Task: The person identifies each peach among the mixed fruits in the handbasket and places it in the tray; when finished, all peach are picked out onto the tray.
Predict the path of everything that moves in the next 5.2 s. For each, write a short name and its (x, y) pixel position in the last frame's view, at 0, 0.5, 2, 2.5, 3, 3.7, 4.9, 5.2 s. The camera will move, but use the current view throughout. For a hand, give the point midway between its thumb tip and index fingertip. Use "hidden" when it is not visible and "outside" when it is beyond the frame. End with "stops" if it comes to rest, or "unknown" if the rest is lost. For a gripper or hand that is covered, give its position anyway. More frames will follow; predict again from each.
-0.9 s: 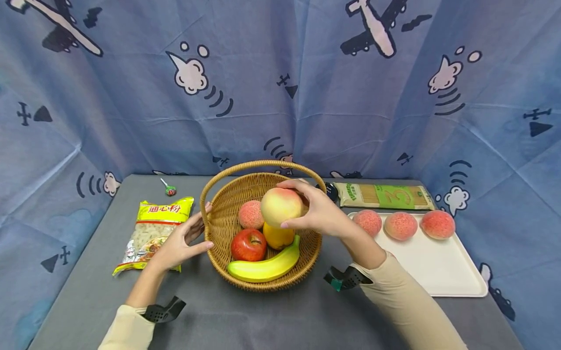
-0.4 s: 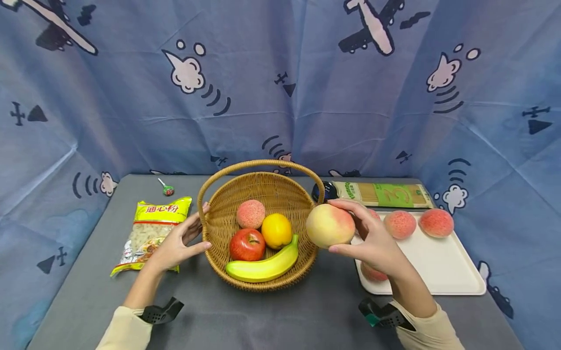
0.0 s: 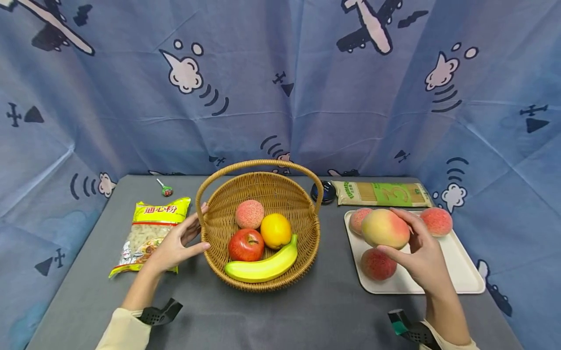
yellow peach with a pink blush: (386, 229) (418, 251) (416, 262) stops
right hand: (393, 228) (426, 244) (431, 243) (379, 234) (306, 216) (254, 196) (257, 211) (254, 205)

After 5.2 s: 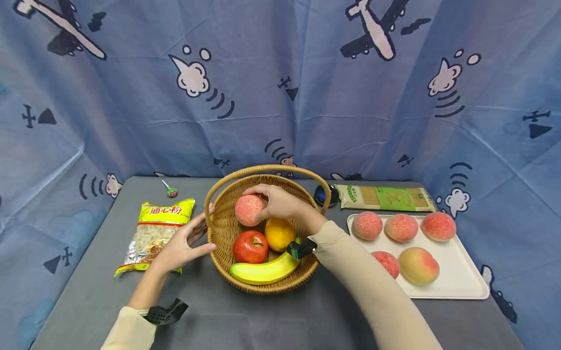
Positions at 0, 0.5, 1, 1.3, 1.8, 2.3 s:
speckled pink peach: (250, 210) (252, 208) (290, 225) (351, 228) (458, 253) (468, 268)
right hand: (257, 207) (258, 206) (298, 223) (360, 226) (468, 248) (481, 259)

